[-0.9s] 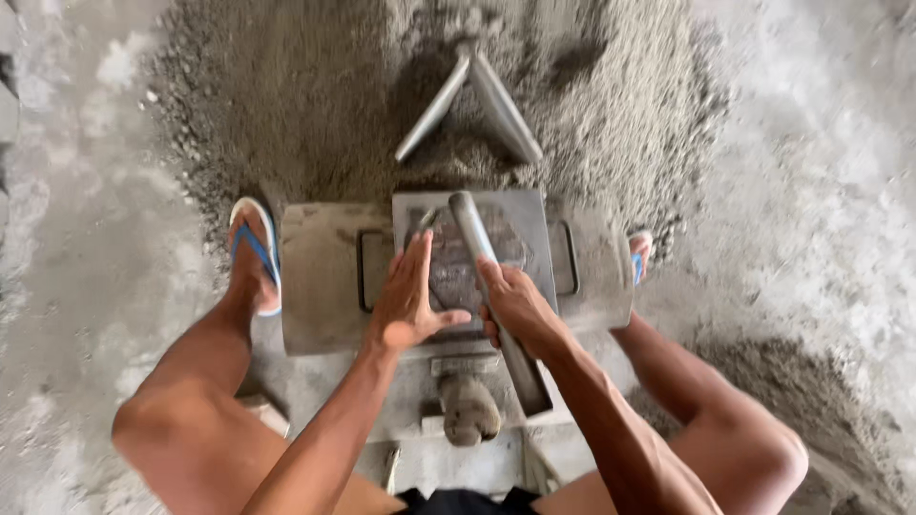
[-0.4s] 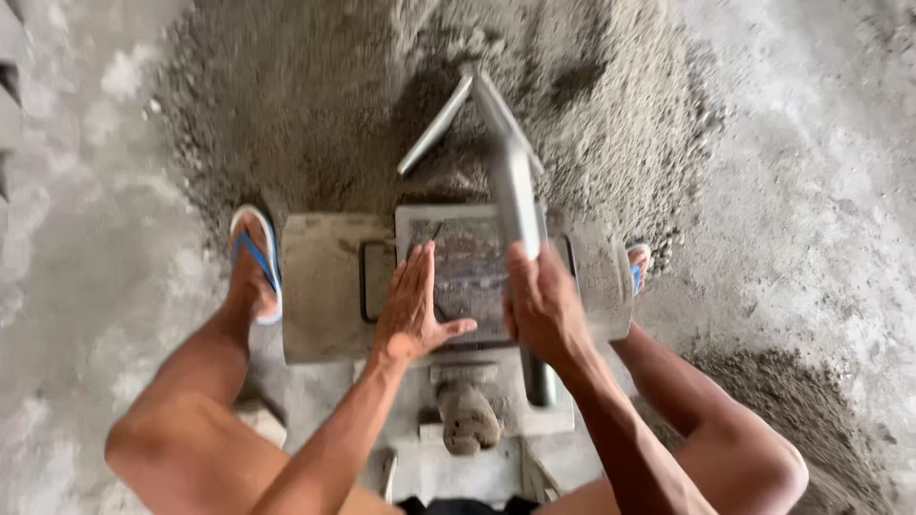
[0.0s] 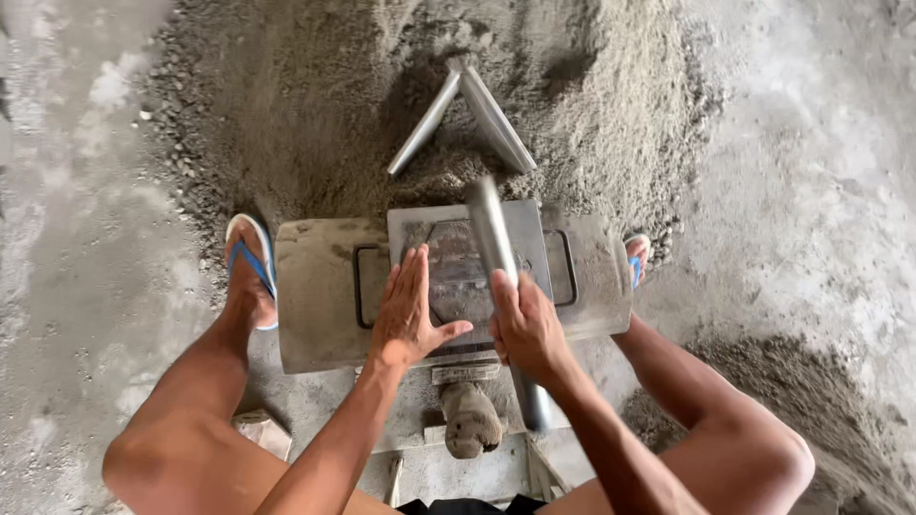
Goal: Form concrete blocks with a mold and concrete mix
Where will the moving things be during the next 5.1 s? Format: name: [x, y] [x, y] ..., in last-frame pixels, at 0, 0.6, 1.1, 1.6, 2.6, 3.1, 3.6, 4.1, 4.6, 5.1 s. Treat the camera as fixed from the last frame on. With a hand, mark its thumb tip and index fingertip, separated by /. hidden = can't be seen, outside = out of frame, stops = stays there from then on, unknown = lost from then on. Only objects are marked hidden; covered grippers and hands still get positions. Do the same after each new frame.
steel pipe: [508, 303] [510, 316] [555, 250] [531, 273] [528, 287] [517, 286] [509, 294] [514, 341] [594, 318] [625, 273]
left hand: [476, 340]/[429, 263] [479, 340]/[432, 263] [475, 337]/[428, 259] [475, 339]/[428, 262] [481, 340]/[433, 263] [475, 337]/[431, 262] [479, 333]/[434, 259] [484, 331]/[437, 256] [561, 278]/[543, 253] [619, 244]/[627, 236]
right hand: [498, 291]/[500, 312] [504, 296]/[503, 327] [543, 271]/[532, 285] [522, 280]/[517, 303] [520, 300]/[515, 317] [512, 273]/[506, 300] [498, 296]/[503, 310] [495, 315]/[503, 347] [600, 284]/[596, 316] [623, 266]/[646, 266]

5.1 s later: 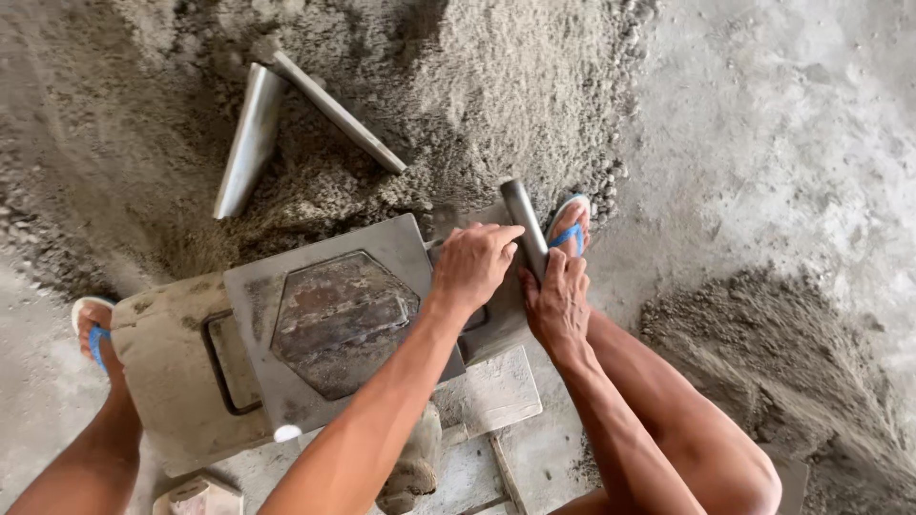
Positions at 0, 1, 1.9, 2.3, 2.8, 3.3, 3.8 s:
square steel mold with handles: [343, 323] [341, 287] [423, 449] [420, 439] stops
hexagonal metal press plate: [343, 323] [324, 292] outside outside outside outside [135, 421]
left hand: [510, 255]/[519, 242] [193, 294]/[211, 313] [314, 447]/[324, 458] [314, 454]/[320, 459] outside outside [147, 440]/[103, 441]
right hand: [522, 277]/[553, 266] [415, 225]/[419, 223] [484, 383]/[483, 383] [489, 410]/[486, 395] outside outside [139, 411]/[113, 425]

